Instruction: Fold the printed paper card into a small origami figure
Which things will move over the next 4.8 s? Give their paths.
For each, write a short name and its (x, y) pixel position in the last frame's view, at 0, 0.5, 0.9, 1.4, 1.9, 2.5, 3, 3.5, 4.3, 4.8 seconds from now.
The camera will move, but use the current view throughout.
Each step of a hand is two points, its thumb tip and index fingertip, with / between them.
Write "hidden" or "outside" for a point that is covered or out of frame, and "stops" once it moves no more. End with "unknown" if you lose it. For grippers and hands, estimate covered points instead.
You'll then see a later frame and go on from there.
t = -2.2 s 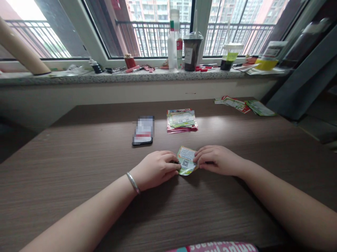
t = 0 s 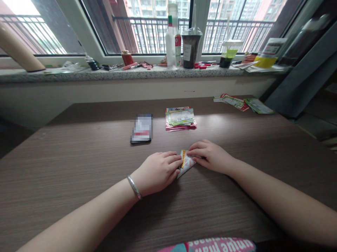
printed paper card: (186, 163) (186, 162) (187, 160) (184, 152) (182, 149) (182, 149) (183, 150) (183, 151) stops
left hand: (180, 171)/(185, 163) (179, 171)/(184, 163) (181, 175)/(185, 162) (180, 169)/(186, 162) (179, 167)/(186, 157) (179, 168)/(184, 159) (172, 162)/(177, 161) (169, 161)/(173, 162) (158, 161)/(167, 164) (158, 160)/(166, 164)
right hand: (194, 159)/(187, 156) (193, 159)/(186, 154) (192, 157)/(186, 152) (192, 156)/(186, 149) (193, 158)/(184, 158) (194, 159)/(186, 158) (201, 156)/(192, 158) (205, 155)/(196, 160) (210, 154)/(202, 161) (194, 163)/(184, 155)

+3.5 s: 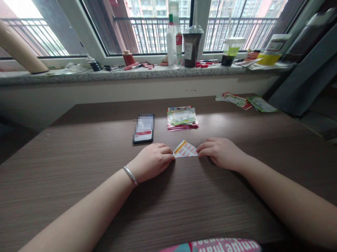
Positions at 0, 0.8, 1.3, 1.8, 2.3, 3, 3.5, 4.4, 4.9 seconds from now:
printed paper card: (185, 150) (185, 150) (183, 151) (184, 152) (184, 161) (184, 154) (186, 151) (188, 150) (187, 156)
left hand: (172, 160)/(175, 161) (161, 160)/(169, 163) (161, 159)/(169, 163) (158, 159)/(160, 165) (177, 162)/(179, 150) (176, 163)/(180, 157) (174, 156)/(174, 155) (177, 165)/(183, 154) (179, 166)/(183, 157)
right hand: (208, 154)/(199, 159) (213, 153)/(205, 160) (197, 162)/(187, 154) (198, 157)/(188, 155) (194, 151)/(187, 148) (187, 168)/(186, 154) (193, 156)/(192, 158) (199, 147)/(194, 147) (199, 159)/(191, 158)

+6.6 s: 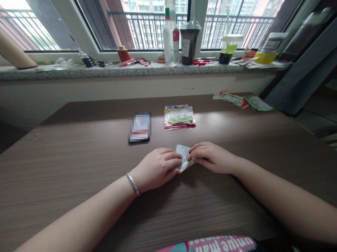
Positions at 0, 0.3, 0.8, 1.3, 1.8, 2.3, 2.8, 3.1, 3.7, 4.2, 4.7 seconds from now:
printed paper card: (184, 158) (187, 164) (188, 164) (187, 163) (186, 163) (186, 161) (182, 162) (180, 163) (180, 163) (176, 170) (175, 166)
left hand: (179, 170)/(184, 163) (176, 168)/(184, 163) (175, 167)/(184, 161) (174, 165)/(183, 162) (178, 168)/(186, 157) (176, 169)/(184, 158) (177, 163)/(179, 149) (174, 162)/(174, 151) (170, 156)/(172, 148) (169, 156)/(168, 156) (176, 153)/(175, 157)
right hand: (195, 162)/(189, 163) (200, 158)/(194, 163) (194, 154)/(192, 154) (195, 165)/(187, 157) (195, 161)/(185, 157) (197, 156)/(191, 157) (192, 160)/(188, 160) (192, 164)/(190, 163) (194, 166)/(189, 168) (191, 173)/(188, 175) (184, 163)/(182, 158)

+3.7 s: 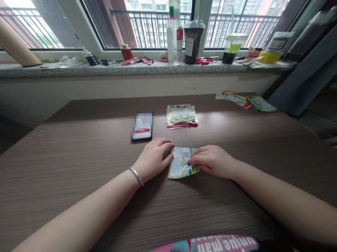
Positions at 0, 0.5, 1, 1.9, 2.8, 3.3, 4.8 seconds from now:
printed paper card: (182, 162) (179, 168) (177, 165) (181, 164) (182, 165) (182, 164) (190, 154)
left hand: (172, 155)/(175, 147) (171, 155)/(171, 155) (178, 153)/(177, 156) (180, 155)/(177, 157) (180, 155)/(177, 157) (179, 154)/(178, 157) (182, 163)/(187, 153)
right hand: (196, 165)/(192, 167) (194, 172)/(191, 174) (187, 163)/(184, 157) (186, 158)/(186, 155) (186, 157)/(188, 159) (186, 156)/(188, 158) (187, 144)/(189, 146)

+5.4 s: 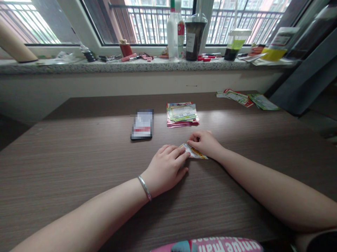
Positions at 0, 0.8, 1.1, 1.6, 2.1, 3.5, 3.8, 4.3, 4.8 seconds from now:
printed paper card: (192, 153) (192, 152) (191, 151) (186, 149) (185, 150) (190, 153) (190, 154) (188, 147) (187, 147)
left hand: (187, 168)/(191, 156) (186, 174)/(191, 159) (186, 173)/(190, 159) (183, 169)/(190, 158) (178, 171)/(187, 159) (178, 170)/(187, 159) (181, 167)/(188, 160) (183, 164)/(191, 157) (183, 162)/(189, 157)
right hand: (188, 142)/(190, 145) (189, 142)/(190, 144) (190, 141)/(190, 141) (193, 161)/(190, 161) (191, 161)/(189, 161) (215, 162)/(211, 166) (213, 155)/(209, 158) (198, 158)/(191, 157) (199, 159)/(191, 158)

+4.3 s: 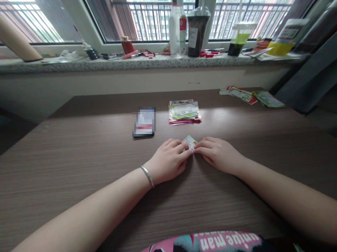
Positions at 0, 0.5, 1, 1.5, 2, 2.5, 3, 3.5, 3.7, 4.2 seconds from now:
left hand: (186, 160)/(194, 154) (186, 158)/(192, 153) (178, 156)/(187, 153) (174, 155)/(183, 154) (164, 158)/(178, 156) (169, 158)/(182, 155) (167, 153)/(175, 157) (173, 156)/(184, 152) (177, 158)/(187, 153) (178, 156)/(185, 153)

